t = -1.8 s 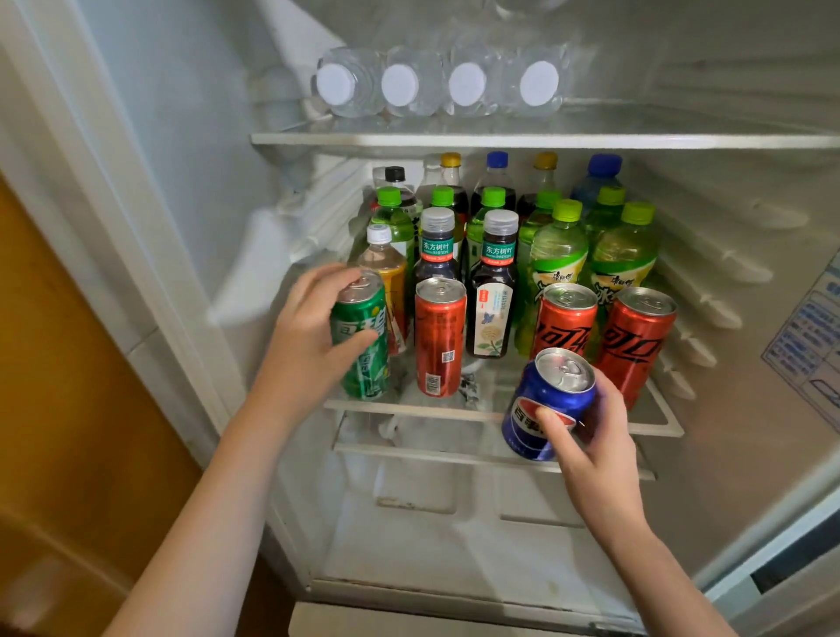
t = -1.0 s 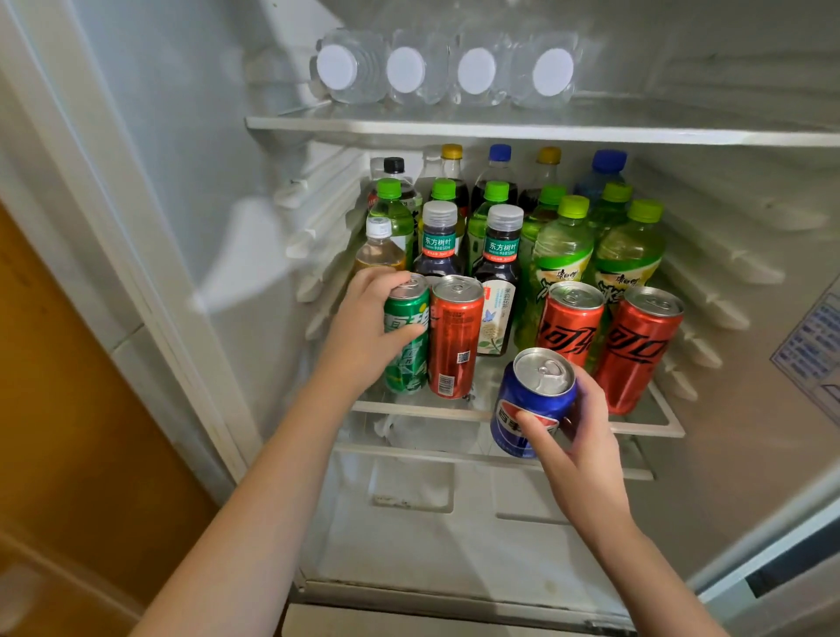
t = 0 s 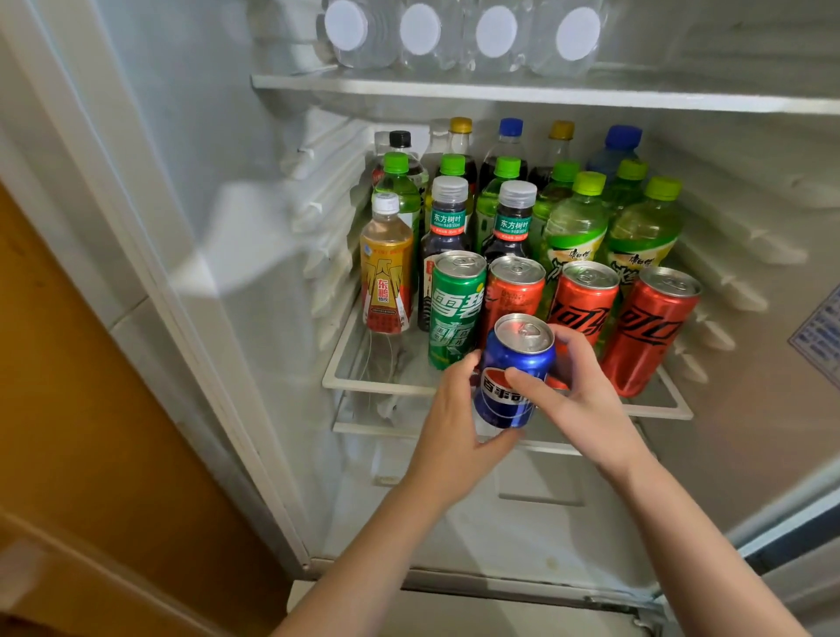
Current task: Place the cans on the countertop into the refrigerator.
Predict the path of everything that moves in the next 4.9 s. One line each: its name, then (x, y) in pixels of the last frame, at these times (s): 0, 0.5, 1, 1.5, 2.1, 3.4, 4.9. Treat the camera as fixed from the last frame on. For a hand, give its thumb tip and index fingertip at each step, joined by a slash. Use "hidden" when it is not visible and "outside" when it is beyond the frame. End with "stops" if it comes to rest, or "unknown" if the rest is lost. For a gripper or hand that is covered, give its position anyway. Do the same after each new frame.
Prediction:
blue Pepsi can: (513, 372) (438, 368) (381, 325) stops
green Sprite can: (455, 311) (455, 311) (455, 311) (455, 311) (450, 321) (436, 313) (436, 313)
red Coca-Cola can: (512, 292) (512, 292) (512, 292) (512, 292) (512, 292) (494, 325) (507, 327)
left hand: (524, 427)/(486, 352) (462, 411)/(422, 346) (404, 363)/(364, 305) (401, 358)/(360, 303) (399, 360)/(358, 302) stops
right hand: (504, 379)/(526, 334) (552, 367)/(535, 361) (528, 421)/(518, 403) (530, 419)/(518, 400) (433, 290)/(435, 246) (505, 309)/(487, 252) (519, 290)/(499, 244)

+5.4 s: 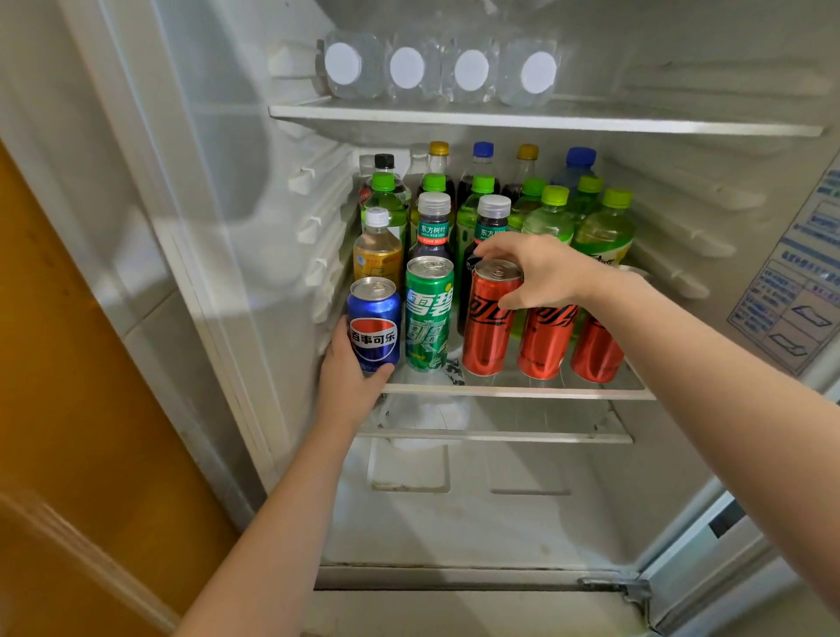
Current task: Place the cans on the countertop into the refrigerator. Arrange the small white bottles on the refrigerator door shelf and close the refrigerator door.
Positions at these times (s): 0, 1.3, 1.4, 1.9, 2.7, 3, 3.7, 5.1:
red Coca-Cola can: (602, 341) (602, 341) (602, 341) (602, 341) (619, 323) (611, 318) (601, 319) (601, 319)
left hand: (393, 365)/(353, 311) (397, 367)/(350, 313) (395, 367)/(344, 325) (436, 361)/(397, 330) (440, 369)/(404, 340) (441, 364)/(406, 338) (443, 369)/(407, 351) outside/(803, 584)
right hand: (497, 304)/(475, 251) (545, 348)/(589, 317) (529, 363)/(581, 332) (529, 357)/(568, 333) (585, 364)/(631, 343) (577, 361)/(609, 334) (589, 377)/(627, 345) outside

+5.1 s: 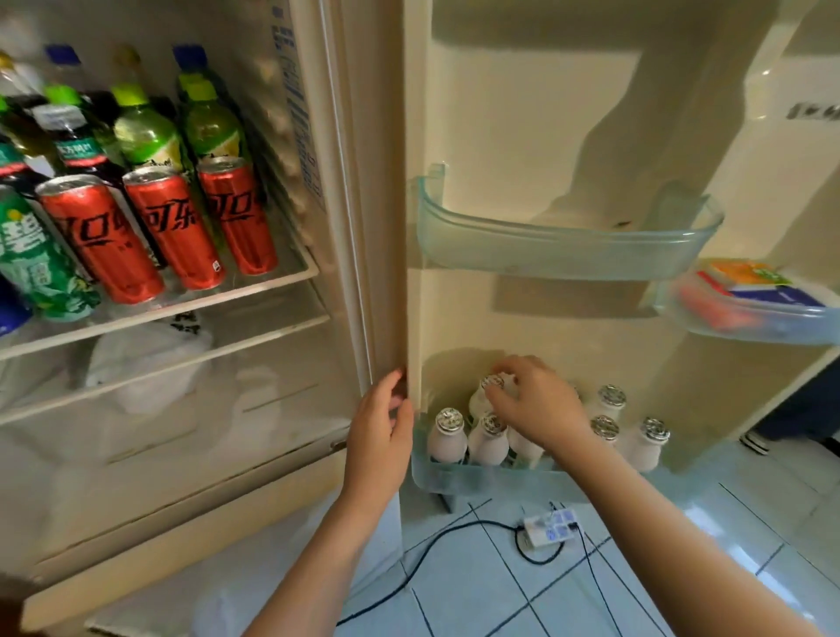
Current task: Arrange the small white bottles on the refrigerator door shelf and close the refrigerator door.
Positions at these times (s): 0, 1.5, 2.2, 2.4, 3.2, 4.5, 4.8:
small white foil-capped bottle: (484, 401) (449, 400) stops
small white foil-capped bottle: (526, 445) (526, 445) (526, 445) (526, 445) hidden (526, 437) (519, 425)
right hand: (489, 381)/(489, 363) (434, 374)/(472, 382) (438, 380)/(476, 398) (434, 380)/(470, 395) (477, 431)/(481, 414) (523, 417)/(519, 396) (520, 400)/(515, 389)

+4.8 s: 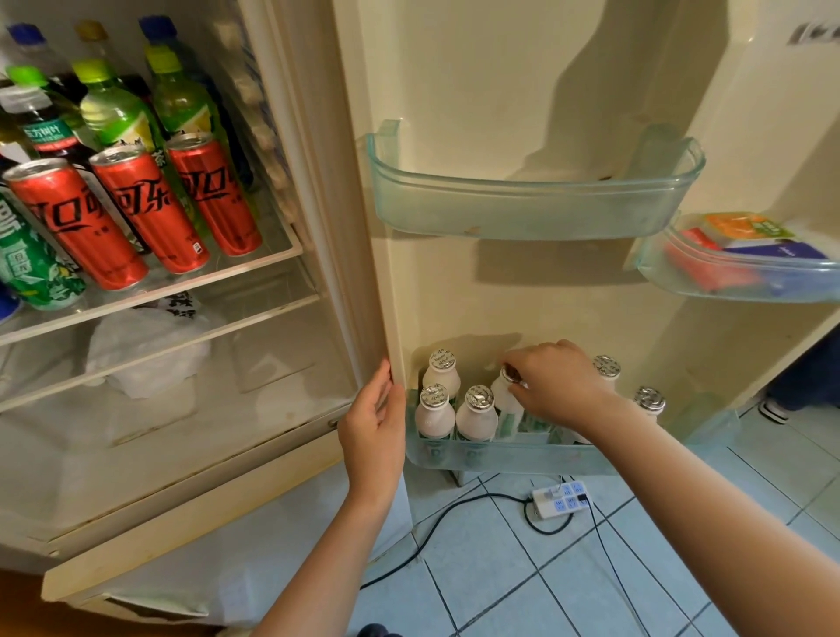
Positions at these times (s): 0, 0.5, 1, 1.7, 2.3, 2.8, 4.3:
small white foil-capped bottle: (508, 398) (506, 392) (486, 380) (479, 373) stops
small white foil-capped bottle: (537, 419) (537, 419) (537, 419) (537, 419) (539, 392) (524, 413) (520, 418)
small white foil-capped bottle: (572, 435) (572, 435) (572, 435) (572, 435) (572, 435) (572, 435) (581, 411)
left hand: (398, 383)/(386, 356) (398, 386)/(390, 355) (401, 389)/(389, 355) (413, 400)/(402, 393) (443, 409)/(426, 379) (437, 408)/(426, 381) (421, 380)/(407, 390)
right hand: (509, 373)/(506, 362) (488, 364)/(503, 351) (478, 370)/(477, 353) (480, 358)/(482, 335) (536, 369)/(540, 352) (521, 402)/(508, 381) (575, 399)/(562, 379)

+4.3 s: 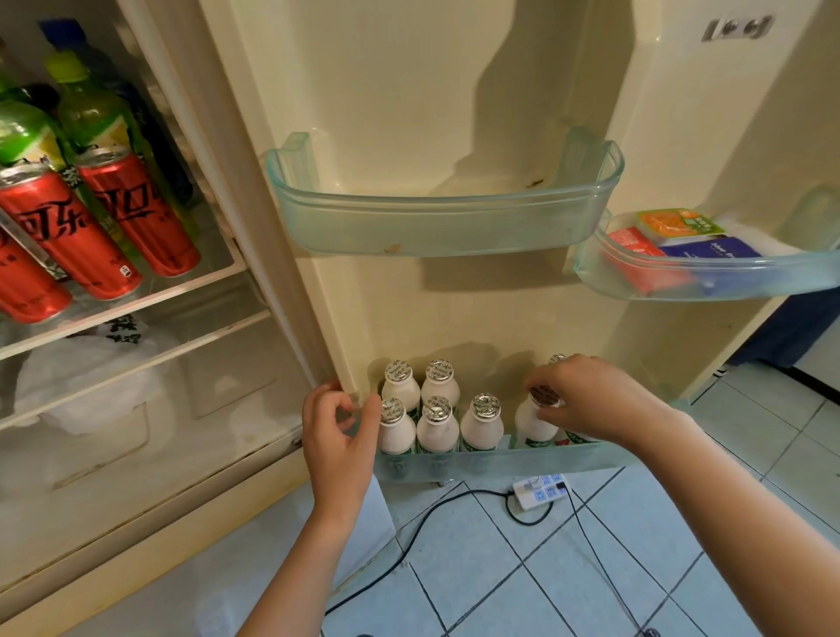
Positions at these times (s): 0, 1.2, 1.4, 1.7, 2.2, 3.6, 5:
small white foil-capped bottle: (537, 418) (482, 381) (466, 387) stops
small white foil-capped bottle: (558, 363) (558, 363) (558, 363) (547, 395) (536, 408) (500, 441) (500, 441)
small white foil-capped bottle: (581, 421) (581, 421) (581, 421) (581, 421) (581, 421) (593, 424) (519, 381)
left hand: (376, 397)/(361, 409) (354, 391)/(350, 392) stops
right hand: (533, 402)/(521, 382) (469, 371)/(468, 342) (501, 356)/(496, 339) (542, 354)/(556, 350) (539, 395)/(517, 378) (579, 400)/(581, 378) (506, 372)/(523, 364)

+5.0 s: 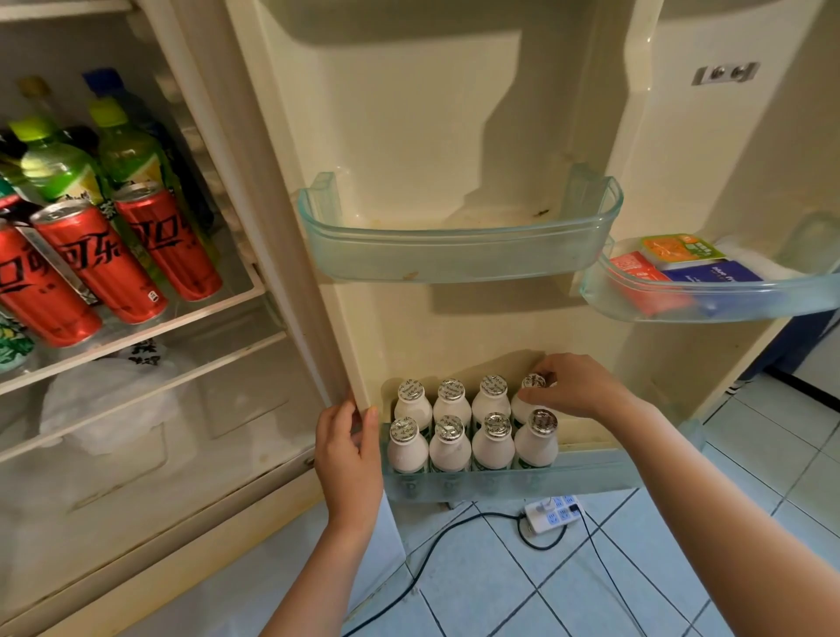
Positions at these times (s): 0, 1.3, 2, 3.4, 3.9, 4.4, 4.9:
refrigerator door: (541, 263) (541, 263) (541, 263) (541, 263) (569, 312) (395, 447) (43, 348)
left hand: (368, 411)/(365, 409) (257, 380)/(264, 370) (153, 483)/(159, 475) outside unknown
right hand: (516, 390)/(533, 382) (371, 328)/(360, 319) (333, 355)/(349, 330) unknown

